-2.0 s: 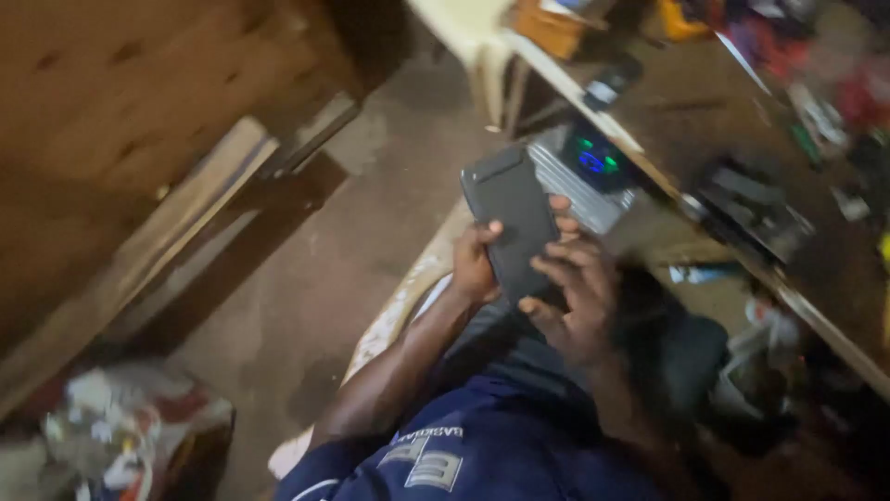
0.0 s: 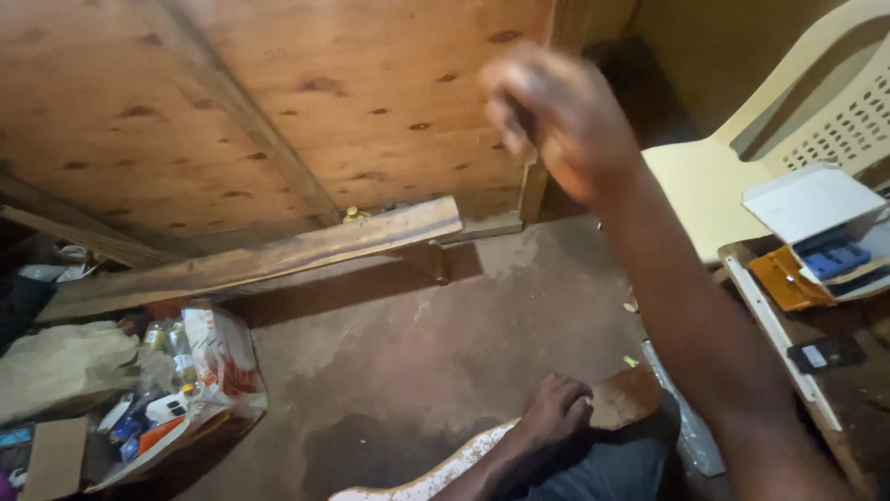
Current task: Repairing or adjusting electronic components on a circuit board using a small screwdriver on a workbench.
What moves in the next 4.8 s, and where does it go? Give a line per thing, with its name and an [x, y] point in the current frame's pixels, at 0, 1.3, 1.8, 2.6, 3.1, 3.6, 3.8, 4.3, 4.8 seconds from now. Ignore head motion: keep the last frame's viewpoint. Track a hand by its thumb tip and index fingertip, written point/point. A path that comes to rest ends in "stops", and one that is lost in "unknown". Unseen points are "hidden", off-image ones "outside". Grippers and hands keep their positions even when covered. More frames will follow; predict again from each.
left hand: [587, 400]/[589, 399] [619, 373]/[604, 361] [621, 349]/[596, 356] [606, 341]/[596, 350] outside/[820, 486] outside outside outside outside

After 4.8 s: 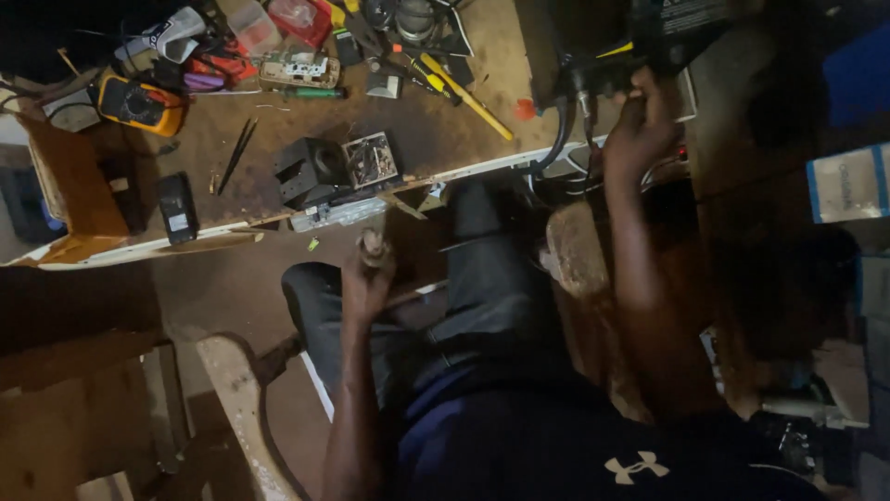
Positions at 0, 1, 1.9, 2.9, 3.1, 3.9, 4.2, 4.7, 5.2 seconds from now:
hot air rework gun with hose: [371, 248] [365, 271] [390, 242] [371, 229] [368, 227] [357, 222] stops
dark metal tweezers: [236, 154] [236, 154] hidden [452, 299] [447, 292] [434, 282] stops
left hand: [389, 257]/[385, 244] [373, 276]/[365, 256] [395, 245]/[394, 234] [373, 238]/[367, 226] [372, 236]/[364, 220] [373, 232]/[358, 221] stops
right hand: [634, 99]/[642, 74] [410, 142]/[408, 132] [223, 125]/[202, 113] [445, 294]/[449, 283] [438, 294]/[435, 279] [423, 284]/[420, 271] stops

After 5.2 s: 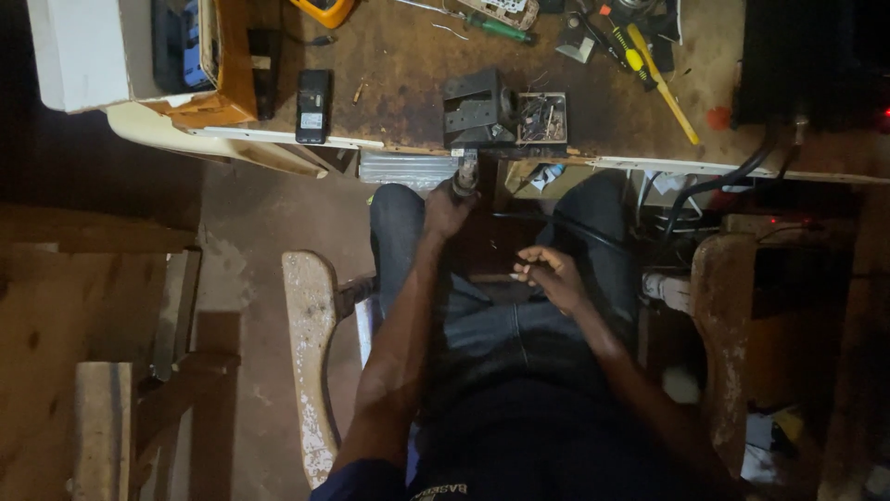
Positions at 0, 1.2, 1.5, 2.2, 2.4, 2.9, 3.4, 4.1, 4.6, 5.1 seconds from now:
dark metal tweezers: [533, 266] [534, 265] [534, 245] [501, 205] [504, 200] [518, 170] [529, 188] [528, 198] [522, 203] [523, 204]
right hand: [524, 267]/[520, 254] [525, 265]/[522, 252] [524, 247]/[521, 231] [520, 228]/[502, 213] [514, 229]/[508, 205] [524, 176]/[520, 159] [532, 191]/[525, 180] [522, 196]/[535, 195] [515, 199]/[529, 197] [511, 202]/[522, 197]

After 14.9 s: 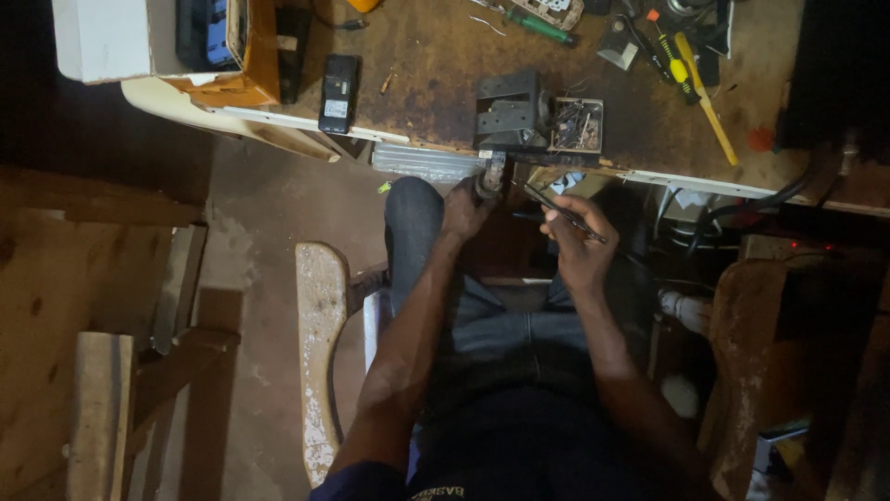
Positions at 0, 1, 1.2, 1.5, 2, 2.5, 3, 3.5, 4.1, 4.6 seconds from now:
right hand: [548, 211]/[555, 200] [549, 212]/[556, 200] [549, 211]/[556, 200] [551, 210]/[558, 200] [552, 212]/[558, 200] [552, 211]/[559, 200] [552, 209]/[559, 198] [549, 210]/[556, 197] [539, 200]/[546, 186] [535, 199]/[543, 184]

